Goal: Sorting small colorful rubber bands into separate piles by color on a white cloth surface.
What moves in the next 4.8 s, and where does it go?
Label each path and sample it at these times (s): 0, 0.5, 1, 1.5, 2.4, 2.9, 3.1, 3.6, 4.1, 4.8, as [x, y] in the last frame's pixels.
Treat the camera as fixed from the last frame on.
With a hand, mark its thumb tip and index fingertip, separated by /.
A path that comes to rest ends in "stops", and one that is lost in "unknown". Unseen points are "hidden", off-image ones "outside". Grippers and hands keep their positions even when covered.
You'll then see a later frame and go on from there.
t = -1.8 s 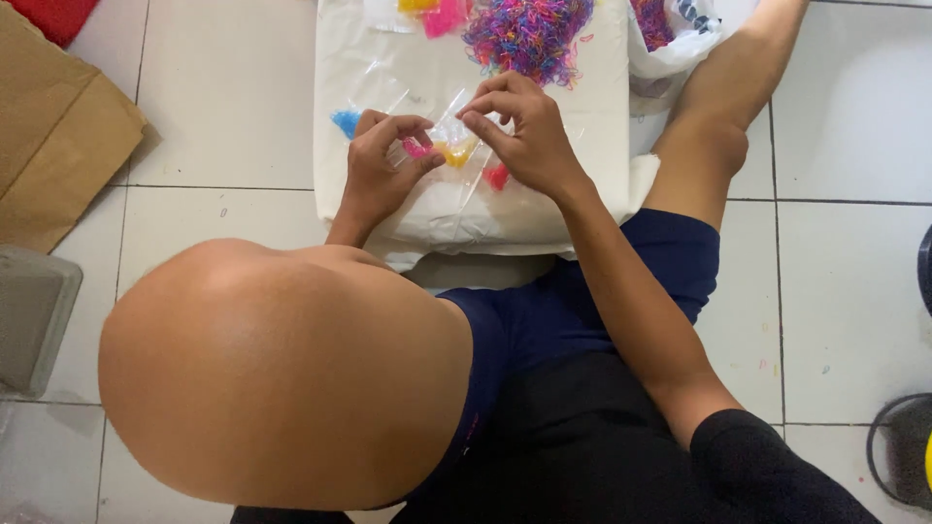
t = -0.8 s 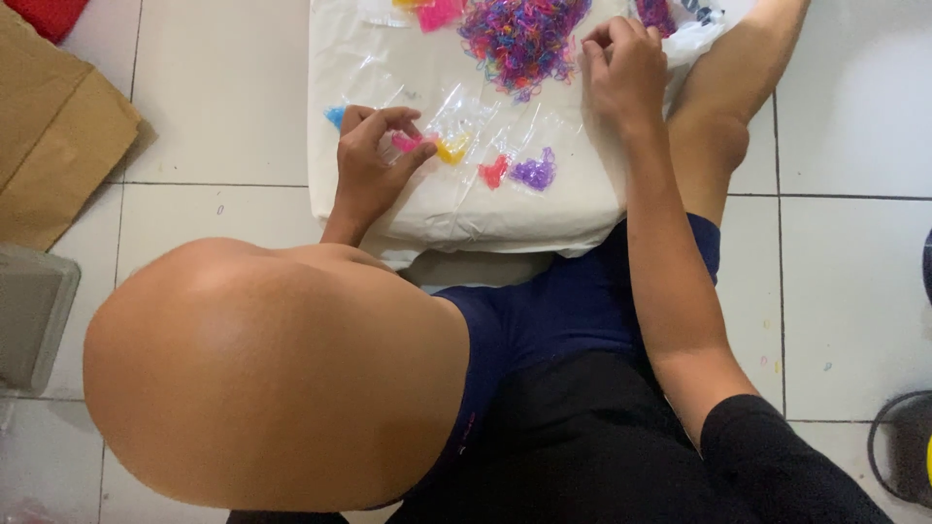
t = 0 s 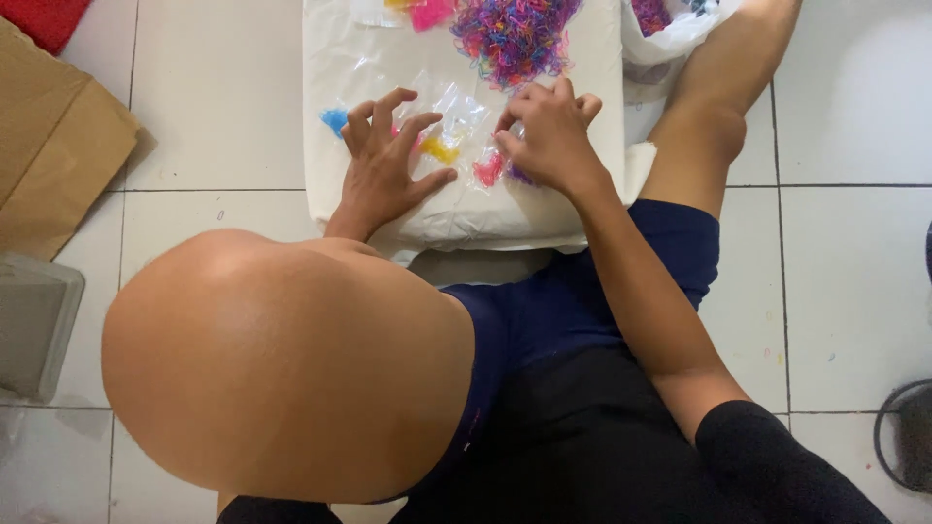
clear bag of red rubber bands: [489, 163] [453, 136] [448, 147] [444, 151] [435, 145] [435, 145] [435, 144] [463, 168] stops
left hand: [458, 172]/[438, 123] [446, 153]/[434, 146] [443, 160]/[431, 139] [441, 163]/[430, 140] [437, 166]/[430, 140] [434, 161]/[428, 132] [434, 162]/[428, 132] [412, 130]/[389, 94] [417, 146]/[401, 112] [420, 140]/[409, 113]
right hand: [502, 133]/[506, 134] [461, 103]/[463, 109] [478, 103]/[481, 105] [457, 116]/[461, 120] [487, 88]/[471, 77] [580, 73]/[579, 70] [582, 73]/[582, 73] [594, 72]/[595, 74] [489, 82]/[489, 80] [425, 105]/[424, 106]

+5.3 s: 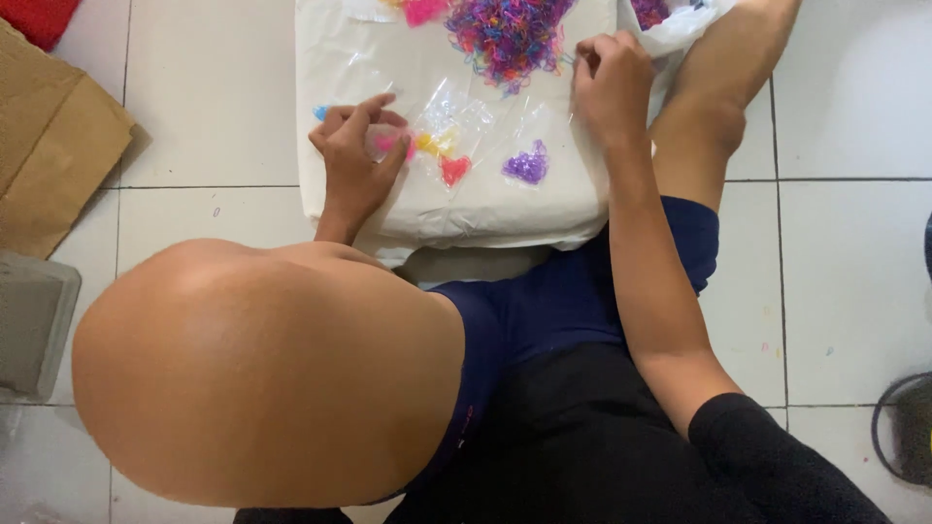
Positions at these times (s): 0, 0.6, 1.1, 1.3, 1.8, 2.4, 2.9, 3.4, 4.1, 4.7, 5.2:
clear bag of blue rubber bands: [323, 112] [323, 112] [323, 112] [327, 117] [356, 130] [350, 133] [364, 135] [354, 125] [367, 129] stops
left hand: [404, 138]/[395, 99] [389, 122]/[359, 80] [340, 114]/[301, 86] [344, 115]/[319, 93] [369, 127]/[342, 91] [377, 131]/[348, 92] [374, 130]/[365, 107] [362, 119]/[349, 106] [367, 124]/[342, 87] stops
right hand: [582, 61]/[580, 52] [572, 62]/[575, 64] [554, 52]/[555, 53] [483, 95]/[491, 99] [425, 83]/[434, 81] [397, 86]/[403, 87] [380, 106]/[386, 109] [429, 71]/[429, 62] [561, 49]/[560, 43] [576, 46]/[575, 45] [574, 48]/[572, 49]

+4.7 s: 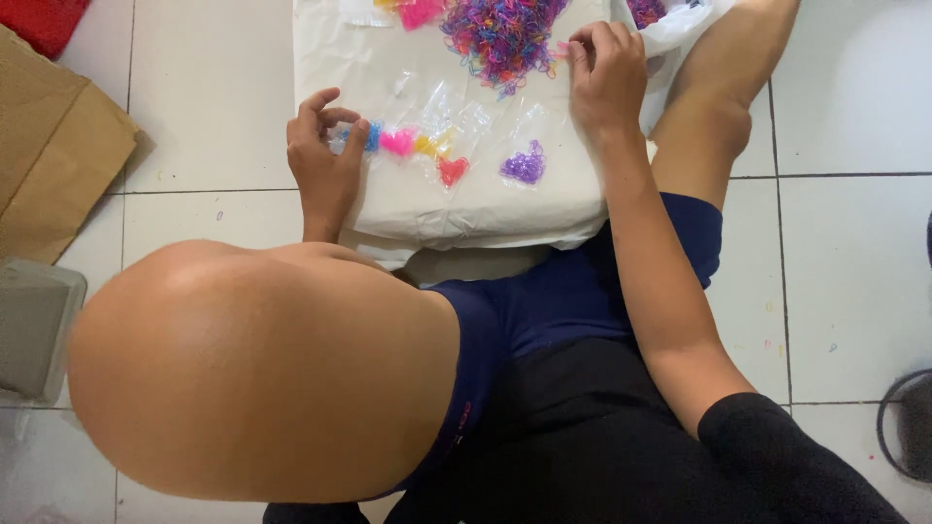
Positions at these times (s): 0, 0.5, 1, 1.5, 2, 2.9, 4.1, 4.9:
left hand: [363, 130]/[339, 94] [361, 130]/[339, 95] [381, 132]/[350, 93] [404, 134]/[383, 104] [409, 139]/[394, 121] [381, 129]/[370, 126] [383, 134]/[370, 118] [377, 134]/[365, 115]
right hand: [574, 44]/[574, 43] [573, 46]/[571, 47] [572, 48]/[572, 49] [573, 49]/[575, 51] [574, 50]/[574, 50] [573, 48]/[574, 49] [468, 56]/[460, 53] [559, 60]/[564, 58]

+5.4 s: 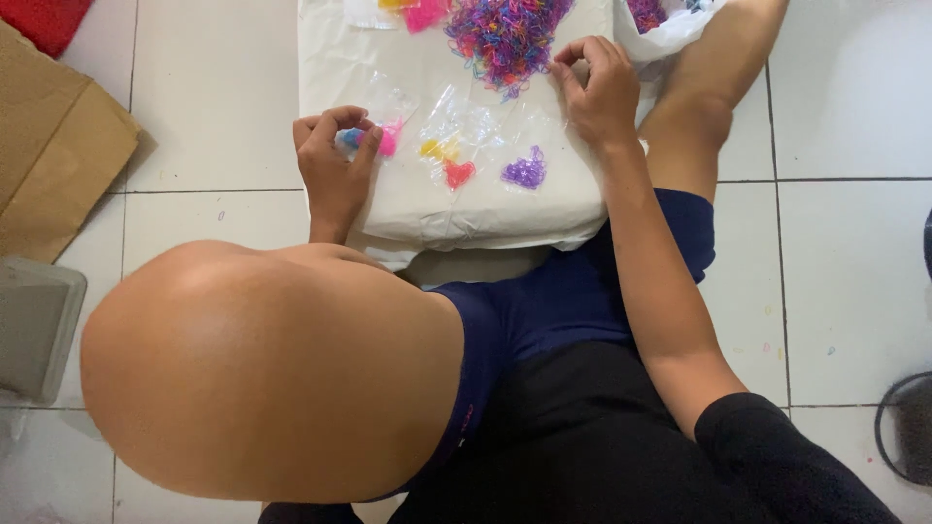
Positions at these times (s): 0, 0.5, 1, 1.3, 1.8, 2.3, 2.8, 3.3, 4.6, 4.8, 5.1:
clear bag of pink rubber bands: [389, 138] [390, 140] [391, 144] [395, 148] [395, 150] [394, 153] [395, 148] [397, 129] [358, 131] [364, 131] [378, 133]
right hand: [555, 66]/[561, 65] [558, 72]/[560, 73] [555, 63]/[557, 60] [482, 96]/[479, 90] [427, 109]/[425, 102] [428, 112]/[422, 111] [418, 102]/[413, 119] [424, 98]/[414, 100] [587, 80]/[588, 49] [560, 78]/[561, 61] [567, 65]/[564, 60]

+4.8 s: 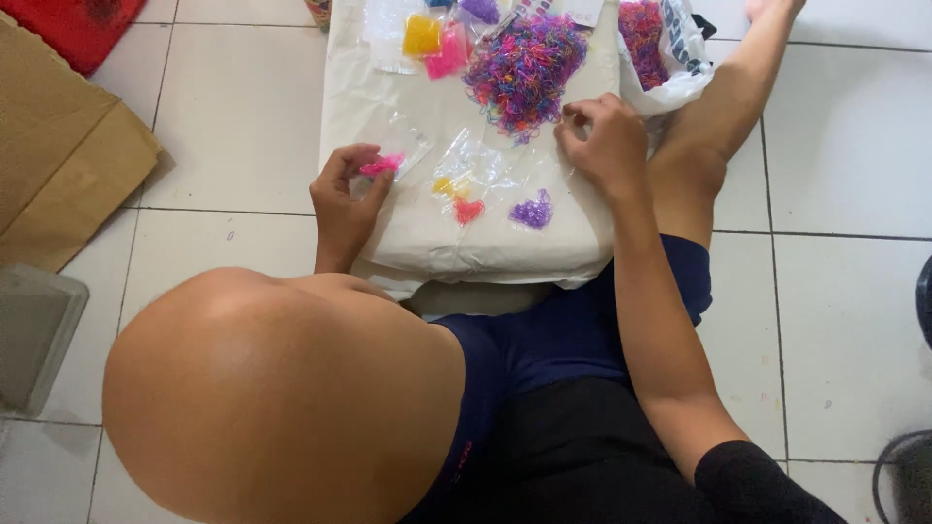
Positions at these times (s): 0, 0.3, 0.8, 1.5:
clear bag of pink rubber bands: [383, 163] [396, 165] [399, 165] [426, 149]
left hand: [389, 175]/[376, 151] [399, 180]/[390, 155] [403, 184]/[396, 155] [463, 168]/[457, 149]

